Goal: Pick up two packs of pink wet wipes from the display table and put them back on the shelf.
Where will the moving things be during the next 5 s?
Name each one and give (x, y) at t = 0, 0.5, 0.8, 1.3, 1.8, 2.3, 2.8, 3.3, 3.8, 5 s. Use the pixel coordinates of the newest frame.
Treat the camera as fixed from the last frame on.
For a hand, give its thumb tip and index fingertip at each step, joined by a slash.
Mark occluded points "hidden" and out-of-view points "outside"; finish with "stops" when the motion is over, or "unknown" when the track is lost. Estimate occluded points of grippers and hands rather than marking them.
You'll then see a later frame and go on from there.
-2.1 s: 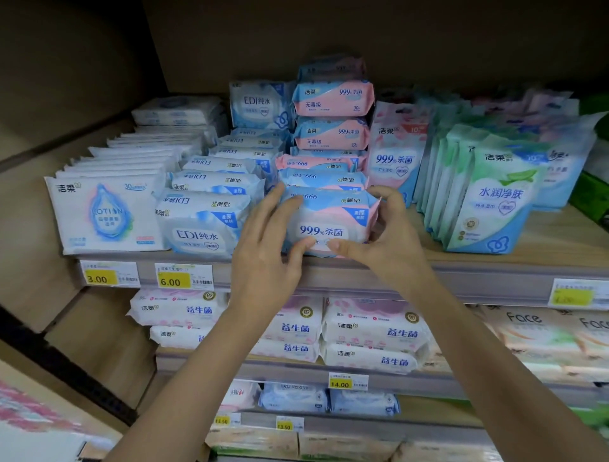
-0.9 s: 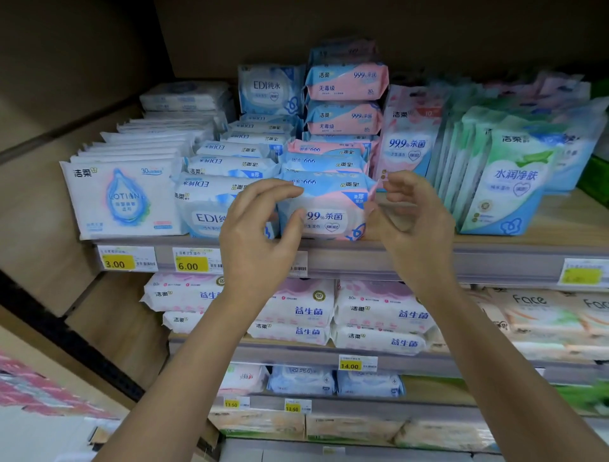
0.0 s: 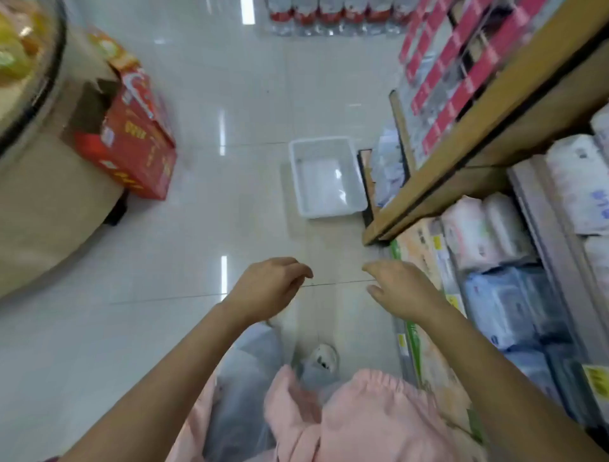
left hand: (291, 274)/(301, 268) outside outside outside outside outside outside outside outside outside
right hand: (357, 275)/(354, 260) (48, 274)/(43, 262) outside outside outside outside outside outside outside outside

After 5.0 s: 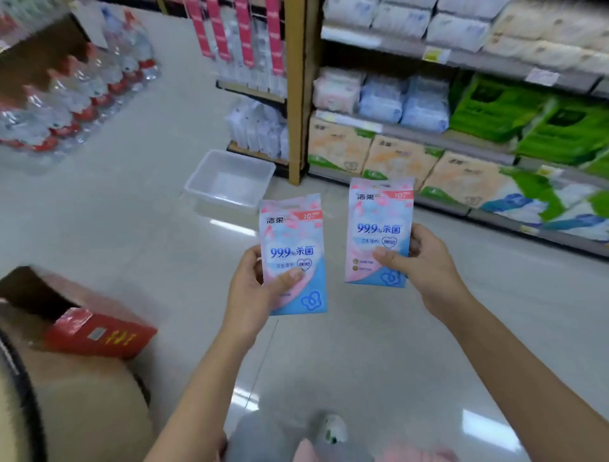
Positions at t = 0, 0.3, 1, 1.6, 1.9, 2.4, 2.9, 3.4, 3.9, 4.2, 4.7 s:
pink and blue wet wipes pouch: (380, 231) (452, 127) outside outside outside outside outside outside outside outside hidden
pink and blue wet wipes pouch: (293, 255) (371, 121) outside outside outside hidden hidden hidden hidden hidden hidden
left hand: (307, 270)/(290, 249) (371, 136)/(361, 118) outside outside outside outside outside outside outside outside (427, 13)/(427, 16)
right hand: (379, 248)/(389, 227) (442, 149)/(457, 132) (552, 14)/(565, 6) outside outside outside outside outside outside outside (441, 4)/(442, 14)

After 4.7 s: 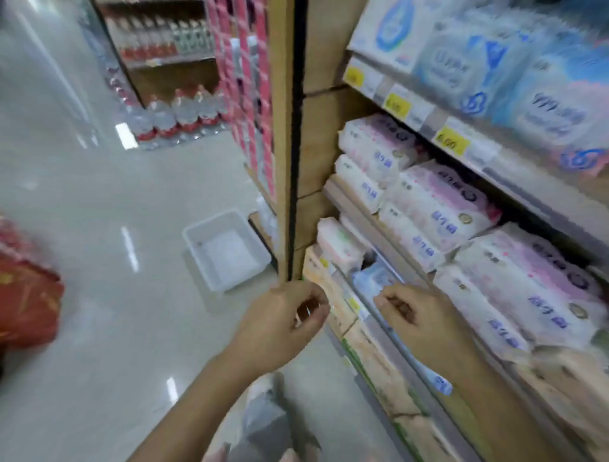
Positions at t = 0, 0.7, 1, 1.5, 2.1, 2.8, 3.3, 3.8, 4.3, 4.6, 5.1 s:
left hand: (326, 306)/(327, 308) outside outside outside outside outside outside outside outside outside outside
right hand: (378, 300)/(383, 311) outside outside outside outside outside outside outside outside outside unknown

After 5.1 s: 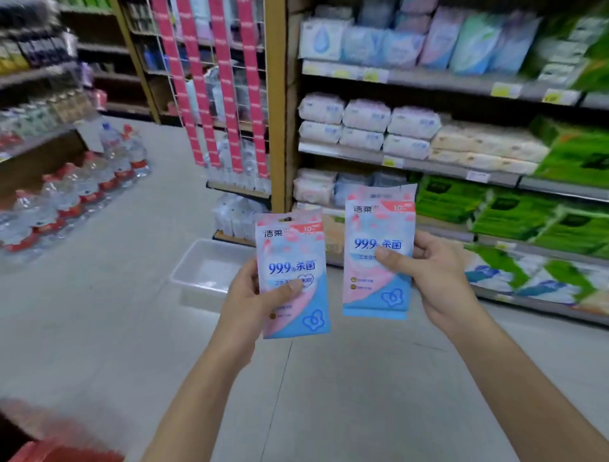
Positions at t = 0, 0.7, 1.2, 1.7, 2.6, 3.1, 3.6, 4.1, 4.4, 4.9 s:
pink and blue wet wipes pouch: (379, 251) (446, 117) (474, 59) (473, 44) (442, 46) (443, 51) (442, 46) (446, 40) (446, 40) hidden
pink and blue wet wipes pouch: (292, 274) (400, 81) (437, 51) (444, 43) hidden hidden hidden hidden hidden hidden
left hand: (307, 280)/(292, 255) (397, 80)/(399, 73) (436, 47)/(434, 42) (442, 40)/(441, 34) (435, 49)/(430, 30) (435, 66)/(430, 40) (431, 64)/(431, 36) (435, 54)/(436, 51) (401, 101)/(406, 94) (336, 244)/(329, 240)
right hand: (381, 249)/(383, 229) (446, 115)/(453, 112) (474, 54)/(479, 53) (473, 44)/(478, 40) (441, 44)/(452, 34) (444, 74)/(451, 48) (445, 60)/(449, 44) (448, 55)/(446, 56) (413, 92)/(410, 92) (328, 212)/(322, 216)

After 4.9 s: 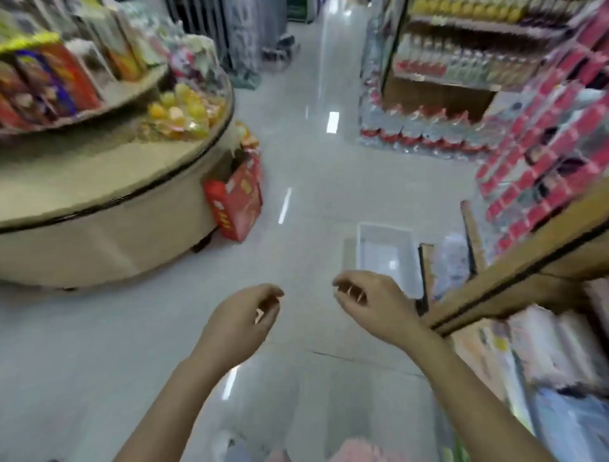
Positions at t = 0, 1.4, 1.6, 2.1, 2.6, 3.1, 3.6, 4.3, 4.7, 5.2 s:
pale blue and pink wet wipes pouch: hidden outside outside outside outside outside outside outside (42, 185) (191, 212)
pale blue and pink wet wipes pouch: hidden outside outside outside outside outside outside outside (55, 227) (214, 273)
left hand: (275, 302)/(285, 294) outside outside outside outside outside outside outside (27, 189)/(53, 187) (176, 210)/(198, 215)
right hand: (337, 291)/(332, 285) outside outside outside outside outside outside outside (29, 234)/(65, 240) (188, 277)/(208, 283)

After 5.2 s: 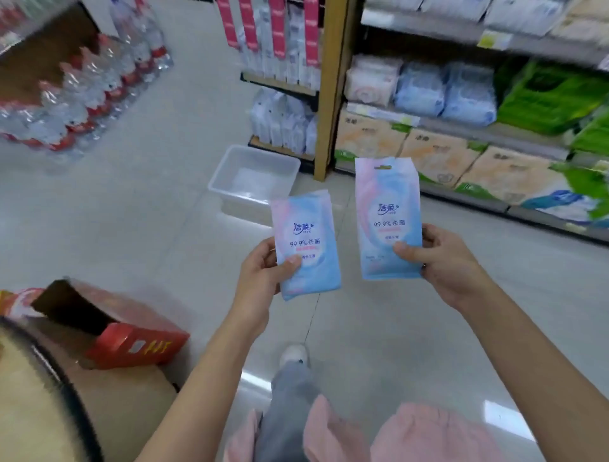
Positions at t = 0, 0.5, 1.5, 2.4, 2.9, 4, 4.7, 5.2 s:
pale blue and pink wet wipes pouch: (305, 244) (461, 53) outside outside outside hidden hidden hidden
pale blue and pink wet wipes pouch: (389, 219) (523, 100) outside outside outside outside outside outside
left hand: (302, 263)/(300, 245) (455, 63)/(462, 46) outside outside outside outside outside outside
right hand: (392, 248)/(392, 233) (518, 125)/(520, 122) outside outside outside outside outside outside

